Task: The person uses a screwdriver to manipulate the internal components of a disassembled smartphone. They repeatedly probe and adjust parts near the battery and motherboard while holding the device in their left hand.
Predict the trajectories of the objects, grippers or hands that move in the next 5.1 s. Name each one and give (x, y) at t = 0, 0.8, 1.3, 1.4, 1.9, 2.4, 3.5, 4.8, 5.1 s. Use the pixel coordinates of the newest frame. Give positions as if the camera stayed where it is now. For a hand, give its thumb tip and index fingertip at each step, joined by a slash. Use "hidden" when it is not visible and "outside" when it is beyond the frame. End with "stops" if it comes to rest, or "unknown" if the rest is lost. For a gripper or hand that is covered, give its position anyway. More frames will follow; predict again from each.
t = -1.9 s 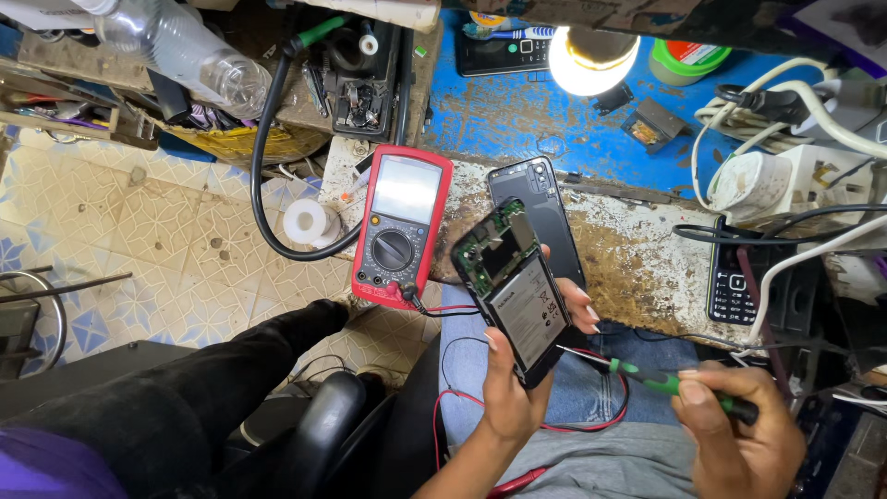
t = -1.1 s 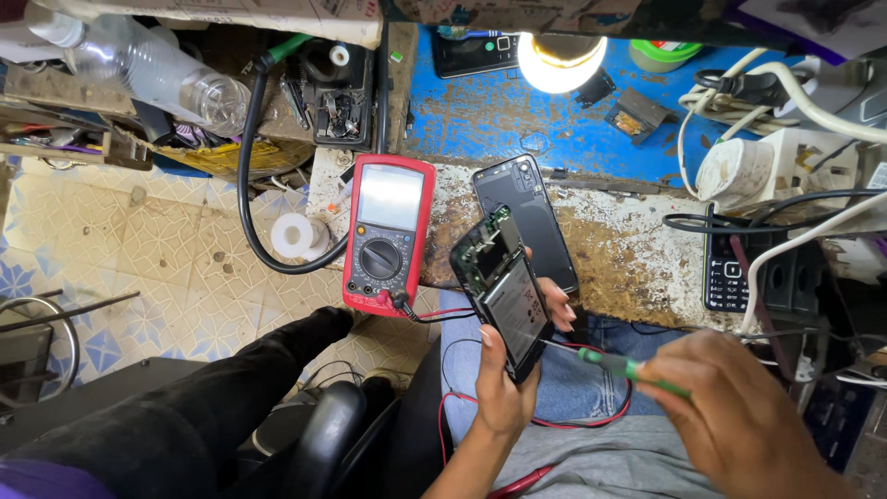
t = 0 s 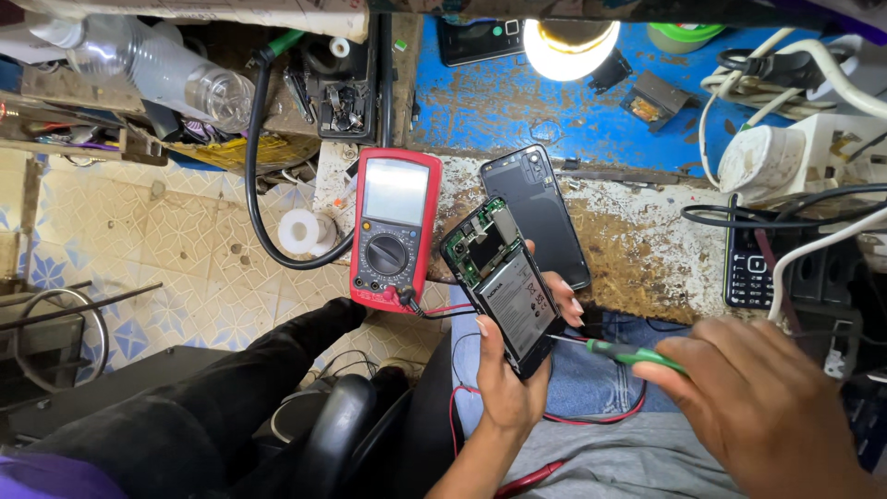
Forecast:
opened smartphone with exposed battery and circuit board: (503, 287) (417, 299) (441, 298) (441, 298) (451, 298) (502, 294) (500, 292) (507, 293) (512, 295)
green and black screwdriver: (631, 356) (636, 297) (610, 290) (610, 283) (598, 273) (625, 296) (627, 310) (638, 310) (644, 314)
left hand: (482, 325)/(529, 258) (406, 351)/(436, 265) (427, 346)/(459, 261) (429, 346)/(461, 261) (434, 344)/(470, 263) (519, 323)/(542, 263) (506, 318)/(543, 259) (522, 324)/(553, 264) (538, 335)/(559, 267)
right hand: (638, 386)/(670, 367) (653, 323)/(660, 307) (628, 309)/(628, 299) (626, 305)/(624, 293) (614, 299)/(610, 283) (652, 330)/(645, 316) (649, 339)/(644, 328) (665, 339)/(661, 329) (672, 337)/(669, 326)

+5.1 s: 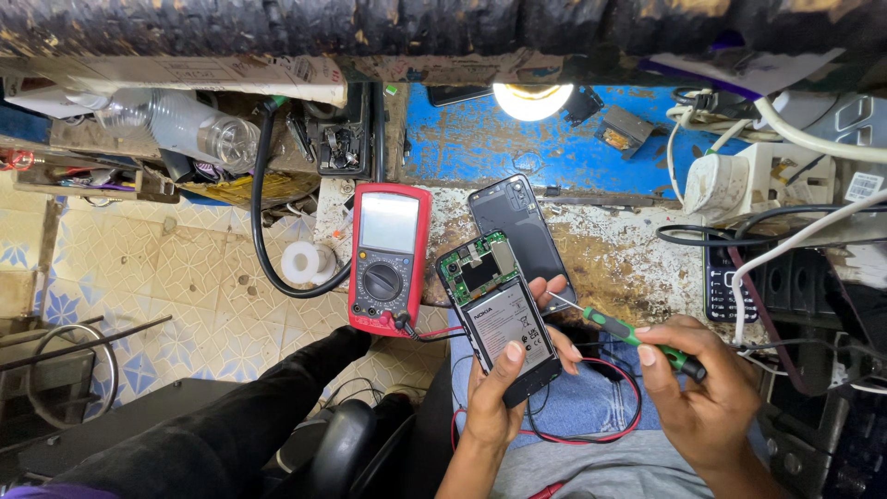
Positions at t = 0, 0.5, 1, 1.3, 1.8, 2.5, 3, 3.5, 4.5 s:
opened smartphone with exposed battery and circuit board: (498, 317) (475, 303) (478, 301) (481, 303) (481, 303) (479, 304) (460, 309) (457, 310) (419, 321)
green and black screwdriver: (625, 333) (649, 374) (613, 401) (610, 398) (603, 383) (603, 369) (588, 377) (583, 371) (581, 315)
left hand: (521, 355)/(542, 290) (446, 332)/(507, 269) (444, 332)/(511, 267) (453, 337)/(515, 269) (460, 343)/(508, 269) (452, 337)/(506, 270) (435, 347)/(488, 274) (439, 348)/(480, 277) (395, 364)/(437, 278)
right hand: (652, 354)/(649, 344) (689, 407)/(690, 384) (638, 423)/(630, 410) (630, 429)/(619, 412) (615, 419)/(622, 383) (604, 395)/(636, 389) (598, 406)/(599, 383) (587, 402)/(584, 355) (589, 339)/(587, 322)

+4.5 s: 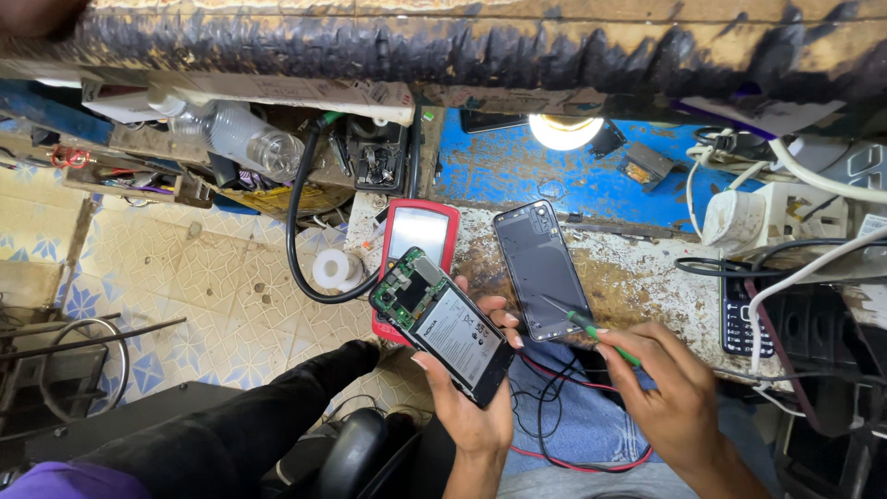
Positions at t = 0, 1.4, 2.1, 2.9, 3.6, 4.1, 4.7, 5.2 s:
opened smartphone with exposed battery and circuit board: (442, 326) (484, 326) (493, 328) (495, 328) (518, 325) (508, 329) (481, 337) (478, 339)
green and black screwdriver: (596, 333) (625, 414) (632, 416) (636, 419) (631, 425) (621, 404) (600, 410) (593, 411)
left hand: (418, 363)/(461, 288) (450, 342)/(512, 291) (456, 347)/(522, 291) (459, 345)/(525, 291) (503, 356)/(543, 291) (497, 360)/(533, 295) (469, 374)/(503, 300) (465, 374)/(499, 306)
right hand: (603, 357)/(602, 340) (659, 431)/(656, 415) (666, 437)/(663, 422) (666, 443)/(662, 426) (653, 457)/(663, 429) (629, 431)/(652, 417) (609, 436)/(629, 422) (607, 440)/(607, 412)

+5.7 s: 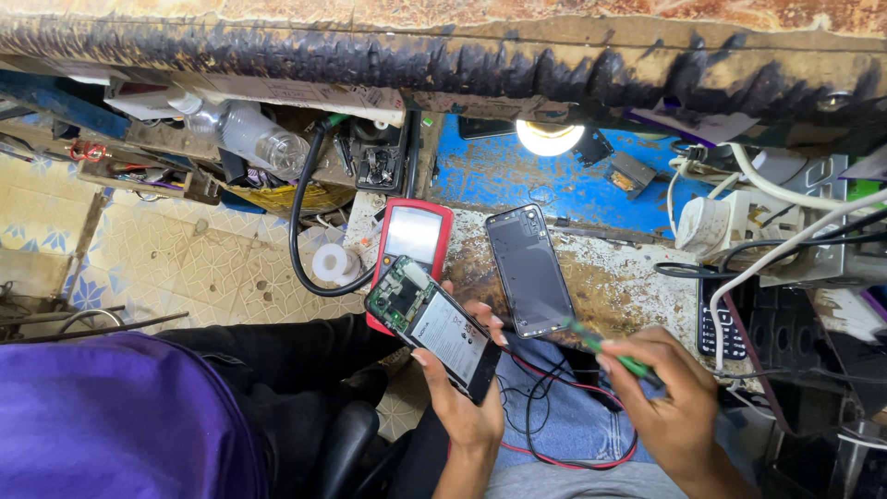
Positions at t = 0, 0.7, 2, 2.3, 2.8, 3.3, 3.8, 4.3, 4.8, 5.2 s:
opened smartphone with exposed battery and circuit board: (432, 328) (443, 333) (471, 322) (473, 323) (473, 321) (475, 320) (477, 320) (478, 320) (484, 319) (503, 317)
green and black screwdriver: (593, 340) (555, 338) (588, 418) (590, 418) (590, 421) (587, 420) (587, 422) (587, 423) (591, 431) (611, 412)
left hand: (418, 359)/(447, 295) (427, 359)/(460, 298) (435, 335)/(494, 288) (438, 335)/(495, 286) (439, 333)/(497, 286) (442, 330)/(500, 284) (446, 331)/(503, 285) (448, 332)/(506, 285) (456, 332)/(518, 288) (482, 342)/(535, 289)
right hand: (603, 370)/(609, 354) (555, 370)/(548, 348) (613, 452)/(610, 437) (612, 455)/(612, 438) (611, 455)/(608, 443) (609, 450)/(603, 445) (615, 461)/(602, 453) (613, 473)/(603, 457) (608, 463)/(611, 467) (643, 447)/(636, 422)

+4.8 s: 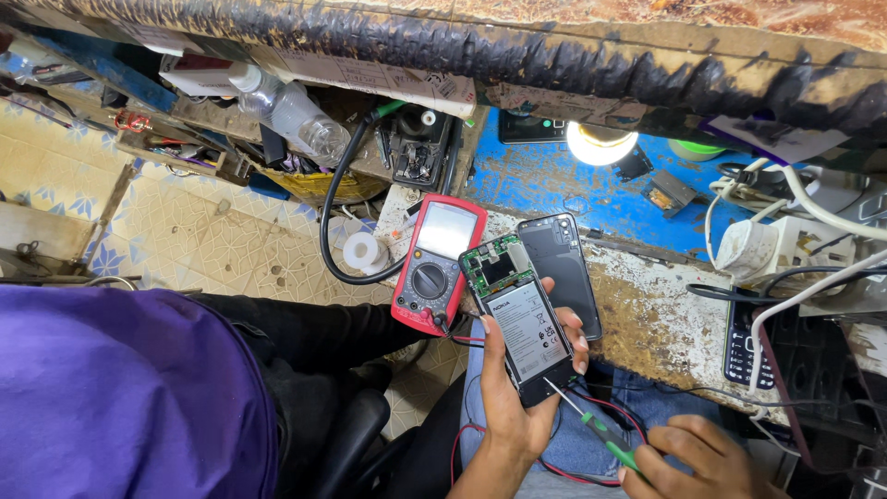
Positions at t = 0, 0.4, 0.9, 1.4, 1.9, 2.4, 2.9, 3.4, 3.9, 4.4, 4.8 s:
opened smartphone with exposed battery and circuit board: (517, 319) (537, 318) (524, 318) (522, 320) (517, 319) (505, 324) (444, 325) (456, 330) (479, 330) (523, 337) (524, 336)
green and black screwdriver: (611, 442) (636, 424) (617, 407) (615, 397) (612, 395) (601, 395) (617, 351) (600, 353) (619, 354) (648, 368) (647, 368)
left hand: (489, 328)/(553, 292) (516, 339)/(570, 294) (497, 334)/(553, 293) (495, 334)/(553, 294) (492, 334)/(546, 294) (477, 344)/(531, 298) (413, 355)/(465, 291) (427, 353)/(477, 297) (449, 350)/(506, 304) (514, 348)/(568, 313) (523, 355)/(575, 314)
right hand: (626, 476)/(629, 480) (667, 463)/(662, 437) (641, 440)/(638, 421) (620, 422)/(640, 401) (610, 421)/(650, 414) (608, 425)/(615, 396) (619, 373)/(630, 359) (614, 374)/(610, 362) (630, 377)/(636, 364) (668, 394)/(673, 386) (668, 390)/(670, 384)

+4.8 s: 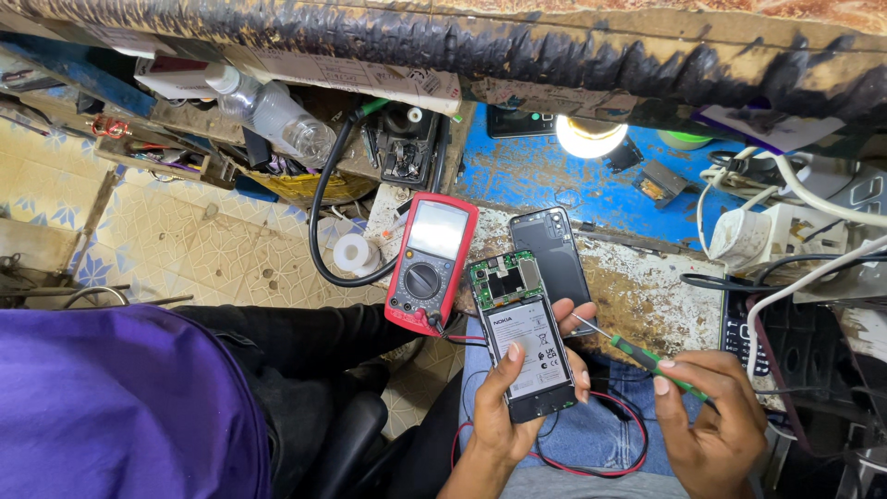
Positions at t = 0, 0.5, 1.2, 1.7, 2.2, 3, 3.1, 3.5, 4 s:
opened smartphone with exposed battery and circuit board: (521, 335) (528, 338) (506, 313) (514, 314) (517, 314) (517, 315) (515, 314) (526, 313) (532, 320)
green and black screwdriver: (646, 362) (644, 363) (645, 414) (616, 419) stops
left hand: (521, 354)/(571, 311) (529, 356)/(576, 309) (471, 322)/(540, 283) (477, 322)/(550, 283) (480, 323)/(553, 283) (483, 328)/(553, 282) (484, 332)/(549, 280) (492, 332)/(547, 287) (499, 331)/(557, 289)
right hand: (667, 384)/(669, 377) (662, 386)/(667, 376) (681, 436)/(681, 414) (644, 436)/(645, 418) (643, 434)/(642, 415) (646, 434)/(644, 417) (652, 431)/(649, 411) (625, 461)/(643, 438) (629, 447)/(666, 452)

